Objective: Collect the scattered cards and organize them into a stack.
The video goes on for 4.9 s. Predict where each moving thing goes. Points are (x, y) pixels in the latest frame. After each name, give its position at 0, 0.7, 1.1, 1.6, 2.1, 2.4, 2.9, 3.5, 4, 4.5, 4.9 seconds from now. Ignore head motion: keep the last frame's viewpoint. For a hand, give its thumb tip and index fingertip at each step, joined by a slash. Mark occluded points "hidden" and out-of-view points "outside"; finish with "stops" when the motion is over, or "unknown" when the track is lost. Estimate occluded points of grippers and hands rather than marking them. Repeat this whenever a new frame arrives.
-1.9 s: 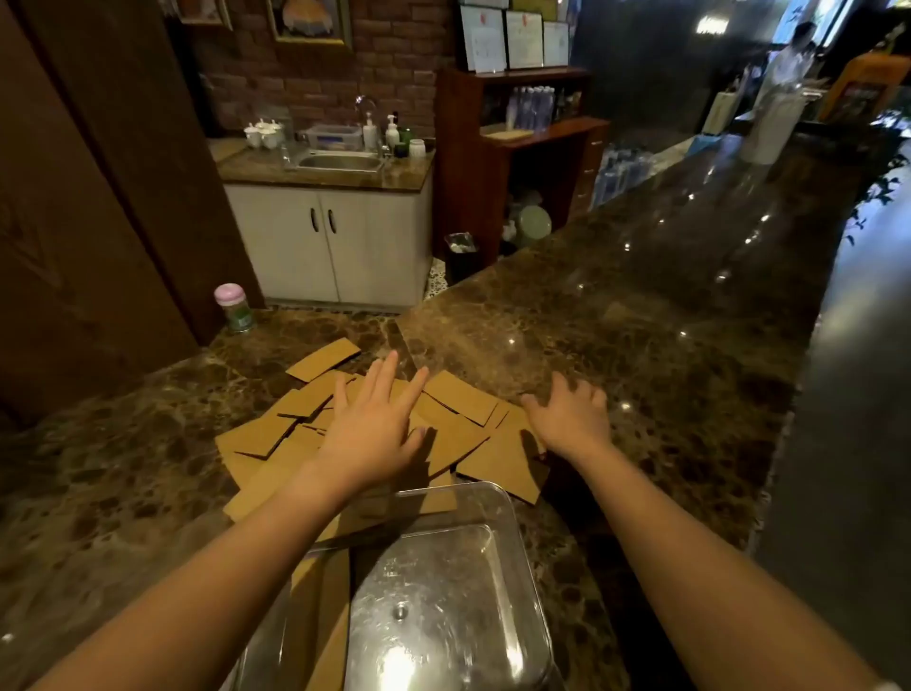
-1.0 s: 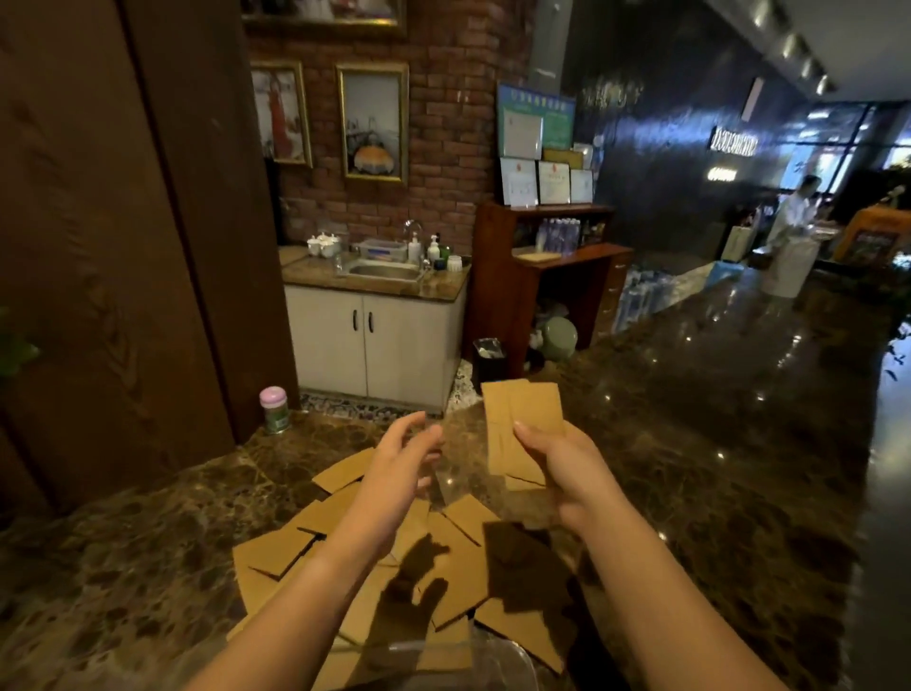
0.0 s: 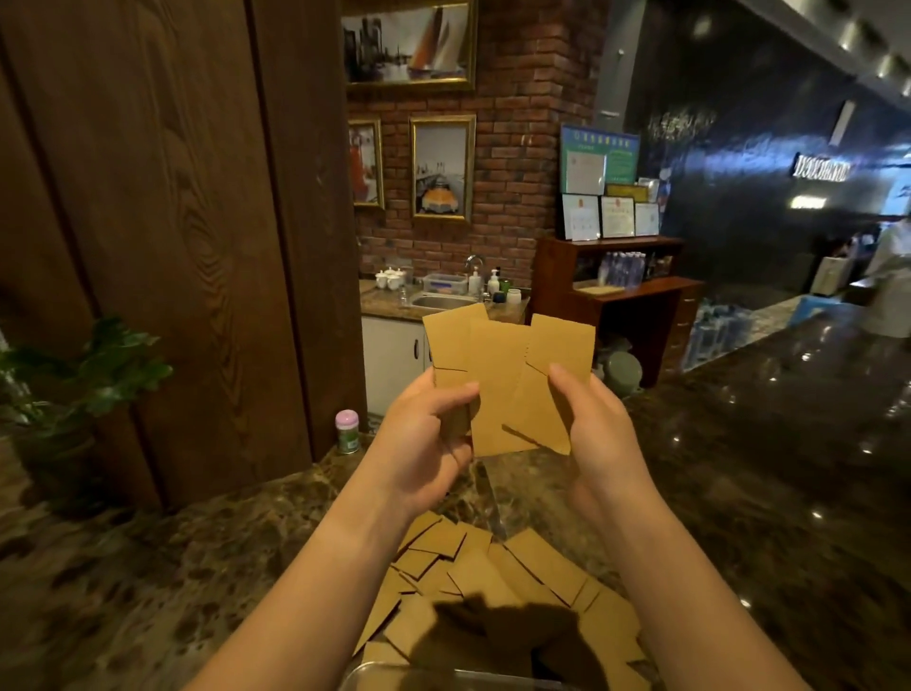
stack of brown cards: (507, 382) (520, 391) (467, 402) (484, 416) (472, 472) (440, 485) (446, 507) (438, 511) (449, 458) (463, 416) (442, 431)
few brown cards: hidden hidden hidden hidden hidden (534, 560) (541, 550) (502, 595) (513, 438) (525, 405) (549, 417)
left hand: (478, 387)/(490, 362) (485, 370)/(512, 364) (444, 378)/(499, 380) (478, 399)/(508, 404) (485, 450)/(515, 459) (447, 460)/(477, 477) (453, 480)/(450, 448) (442, 476)/(442, 455) (469, 429)/(461, 392) (459, 381)/(442, 360) (454, 391)/(443, 361)
right hand: (554, 362)/(539, 352) (535, 371)/(515, 372) (552, 381)/(541, 368) (480, 429)/(524, 382) (465, 480)/(489, 395) (537, 538)/(554, 519) (547, 591)/(556, 567) (518, 641)/(511, 592) (509, 462)/(507, 439) (503, 430)/(502, 414) (526, 431)/(527, 416)

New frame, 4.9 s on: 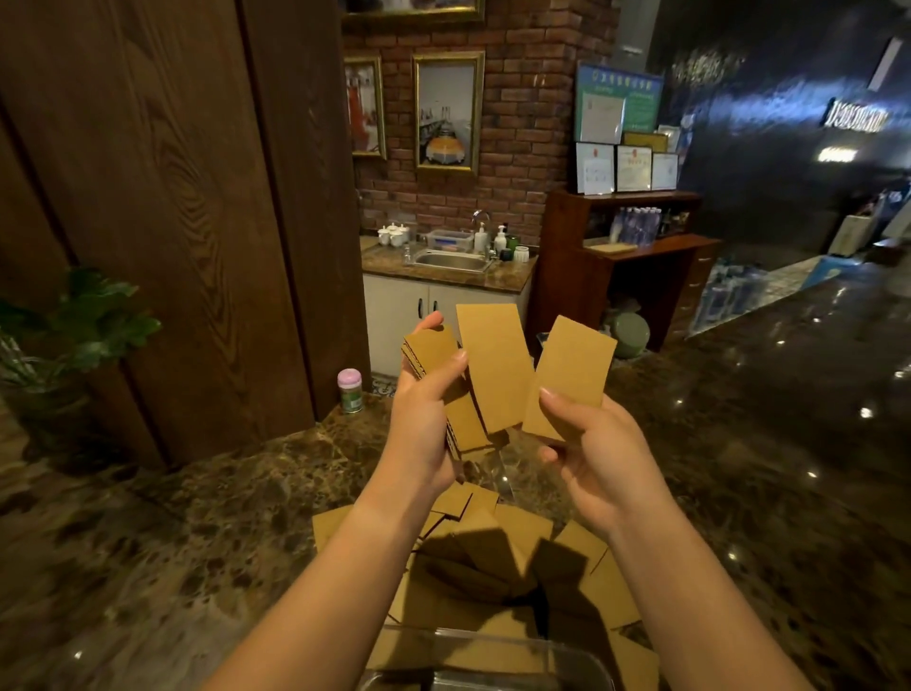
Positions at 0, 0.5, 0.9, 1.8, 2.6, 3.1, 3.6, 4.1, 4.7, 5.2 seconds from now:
stack of brown cards: (450, 392) (448, 391) (463, 393) (386, 479) (401, 486) (406, 483) (440, 483) (451, 456) (447, 437) (468, 458)
few brown cards: (569, 378) (533, 390) (547, 381) hidden hidden hidden hidden hidden hidden hidden
few brown cards: hidden hidden hidden hidden (460, 567) (511, 489) (559, 433) (500, 448) (538, 425) (536, 443)
left hand: (464, 348)/(451, 316) (426, 345)/(442, 318) (444, 346)/(462, 319) (387, 432)/(390, 430) (402, 445)/(400, 430) (410, 436)/(406, 419) (454, 437)/(449, 419) (452, 402)/(466, 394) (445, 419)/(443, 368) (460, 401)/(479, 398)
right hand: (543, 393)/(544, 376) (538, 392)/(509, 377) (541, 390)/(522, 378) (463, 564)/(506, 515) (459, 594)/(459, 571) (510, 484)/(513, 465) (557, 421)/(564, 410) (521, 454)/(500, 438) (548, 424)/(536, 406) (536, 456)/(543, 437)

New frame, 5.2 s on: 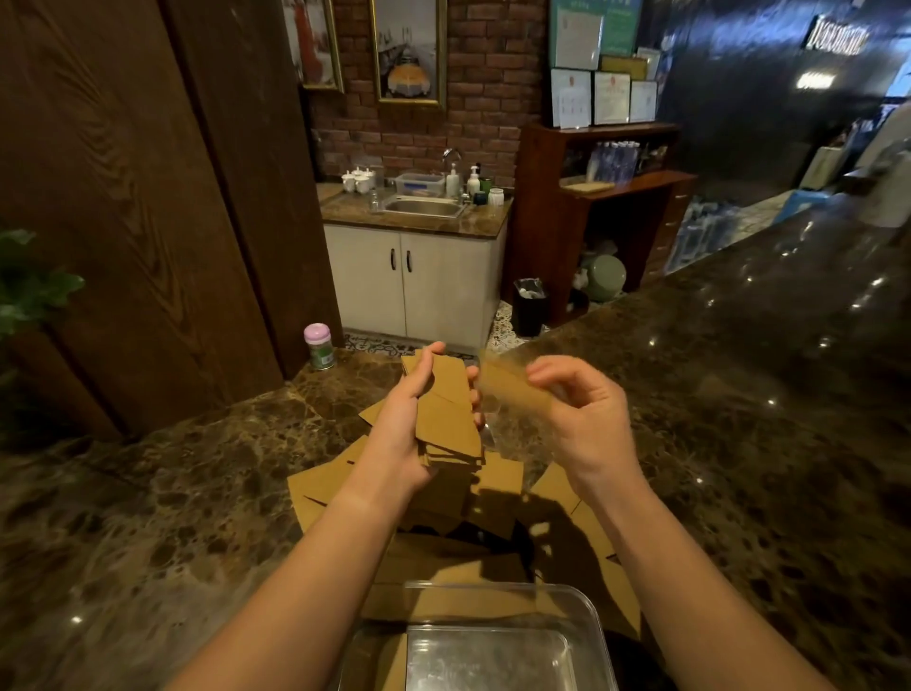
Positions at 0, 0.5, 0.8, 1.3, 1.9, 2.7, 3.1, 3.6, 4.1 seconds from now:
stack of brown cards: (444, 407) (462, 431) (439, 454) (448, 445) (404, 382) (452, 446) (447, 417) (434, 417) (464, 440)
few brown cards: hidden hidden (557, 513) (557, 422) (531, 375) (503, 381) (516, 380) (497, 426) hidden
left hand: (432, 348)/(454, 345) (473, 378)/(480, 362) (431, 409)/(446, 425) (453, 398)/(451, 380) (413, 352)/(392, 304) (480, 407)/(505, 384) (451, 376)/(450, 345) (417, 348)/(451, 351) (458, 362)/(488, 357)
right hand: (517, 401)/(523, 381) (522, 429)/(495, 384) (565, 572)/(586, 487) (575, 408)/(561, 411) (544, 354)/(521, 347) (496, 356)/(485, 353) (527, 356)/(496, 361) (507, 405)/(480, 374) (454, 378)/(473, 323)

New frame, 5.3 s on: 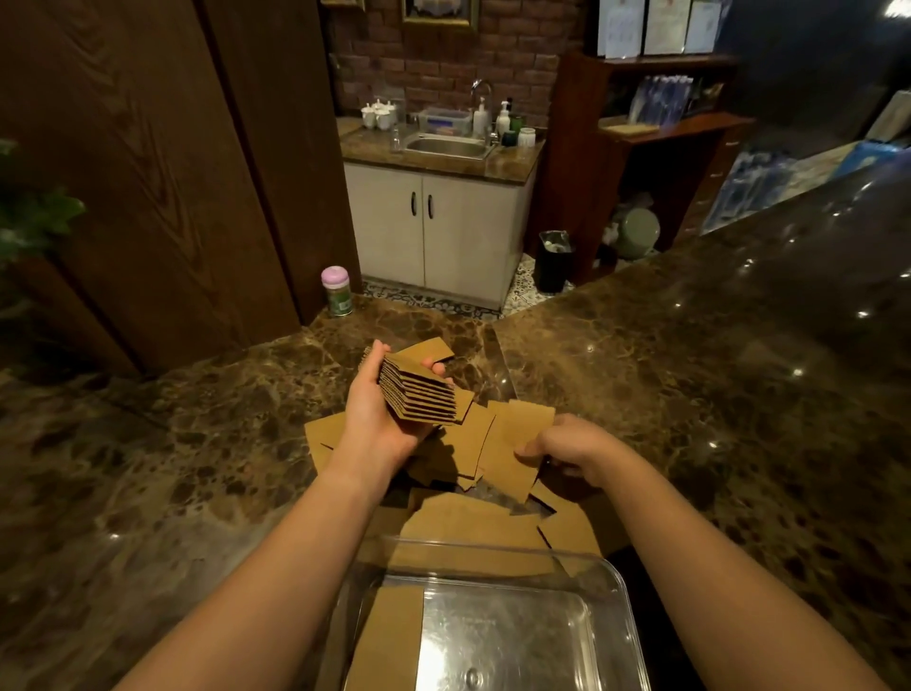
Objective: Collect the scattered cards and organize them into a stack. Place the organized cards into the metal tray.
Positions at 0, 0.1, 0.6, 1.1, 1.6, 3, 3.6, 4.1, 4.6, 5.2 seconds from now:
stack of brown cards: (419, 390) (419, 391) (438, 395) (486, 387) (454, 342) (495, 417) (494, 413) (453, 434) (457, 666) (379, 668)
few brown cards: (515, 449) (535, 429) (547, 467) (552, 368) (535, 348) hidden hidden hidden hidden hidden
left hand: (389, 340)/(406, 348) (388, 340)/(405, 349) (412, 346)/(442, 360) (514, 358)/(499, 314) (466, 286)/(471, 244) (465, 390)/(474, 393) (458, 380)/(478, 387) (428, 431)/(404, 364) (309, 553)/(313, 500) (363, 628)/(353, 544)
right hand: (520, 456)/(524, 439) (541, 431)/(541, 418) (537, 461)/(554, 448) (569, 342)/(576, 319) (547, 319)/(540, 291) (490, 419)/(502, 394) (493, 439)/(500, 399) (450, 484)/(479, 423) (439, 663)/(451, 609) (361, 648)/(433, 607)

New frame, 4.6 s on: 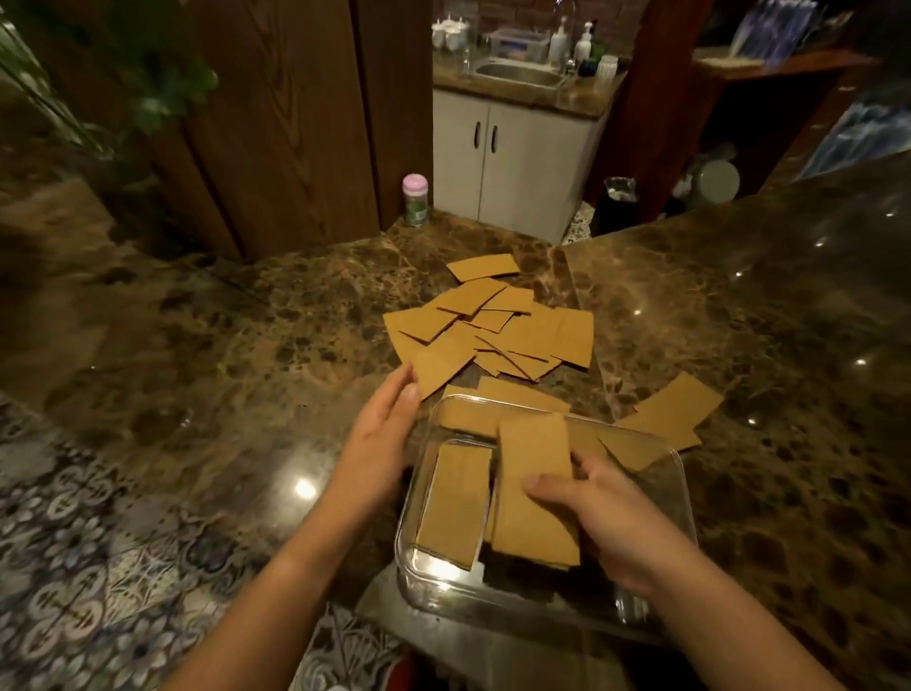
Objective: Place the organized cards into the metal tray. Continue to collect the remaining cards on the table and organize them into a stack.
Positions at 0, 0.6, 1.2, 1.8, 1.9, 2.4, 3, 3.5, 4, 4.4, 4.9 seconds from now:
stack of brown cards: (534, 487) (464, 486) (488, 428) stops
stack of brown cards: hidden hidden hidden (582, 359) (579, 317) (566, 188) (546, 163) (570, 154) (566, 183) (554, 176) (568, 161)
few brown cards: (662, 419) (662, 419) (649, 428) (655, 410) (663, 373) (623, 229) (636, 220) (654, 212) (645, 226) (652, 205) (596, 247)
left hand: (422, 380)/(415, 352) (464, 441)/(444, 395) (546, 361)/(554, 347) (564, 362)/(559, 349) (565, 324)/(556, 317) (561, 168)/(601, 181) (543, 148)/(519, 108) (546, 135)/(627, 130) (581, 172)/(589, 144) (550, 136)/(577, 156) (572, 114)/(571, 134)
right hand: (518, 484)/(527, 453) (446, 475)/(499, 465) (648, 399)/(701, 347) (664, 384)/(681, 367) (679, 351)/(693, 335) (637, 198)/(636, 158) (659, 194)/(653, 143) (694, 164)/(671, 129) (677, 186)/(662, 128) (679, 178)/(686, 96) (617, 217)/(615, 178)

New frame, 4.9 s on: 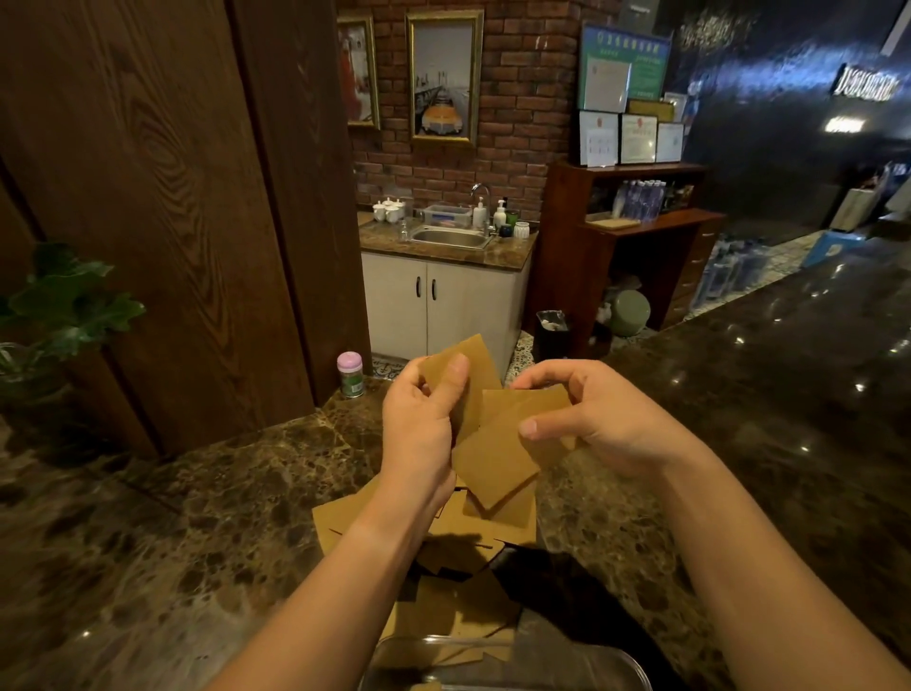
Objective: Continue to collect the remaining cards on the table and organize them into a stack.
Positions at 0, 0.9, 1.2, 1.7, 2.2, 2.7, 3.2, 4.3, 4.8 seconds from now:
stack of brown cards: (464, 385) (464, 407) (476, 403) (461, 405) (475, 441) (366, 487) (406, 478) (446, 460) (434, 439)
few brown cards: (510, 445) (537, 392) (570, 355) (510, 406) hidden hidden hidden hidden hidden
few brown cards: hidden hidden hidden hidden hidden (495, 508) (481, 529) (505, 452) (505, 451)
left hand: (459, 351)/(465, 358) (457, 357)/(478, 340) (493, 421)/(468, 349) (476, 410)/(478, 362) (463, 382)/(482, 374) (366, 447)/(386, 445) (407, 450)/(403, 432) (473, 458)/(456, 398) (403, 378)/(424, 371)
right hand: (516, 431)/(508, 397) (547, 377)/(548, 349) (588, 357)/(600, 341) (530, 389)/(529, 409) (505, 434)/(486, 425) (471, 489)/(516, 457) (500, 527)/(514, 509) (515, 432)/(519, 415) (531, 437)/(527, 424)

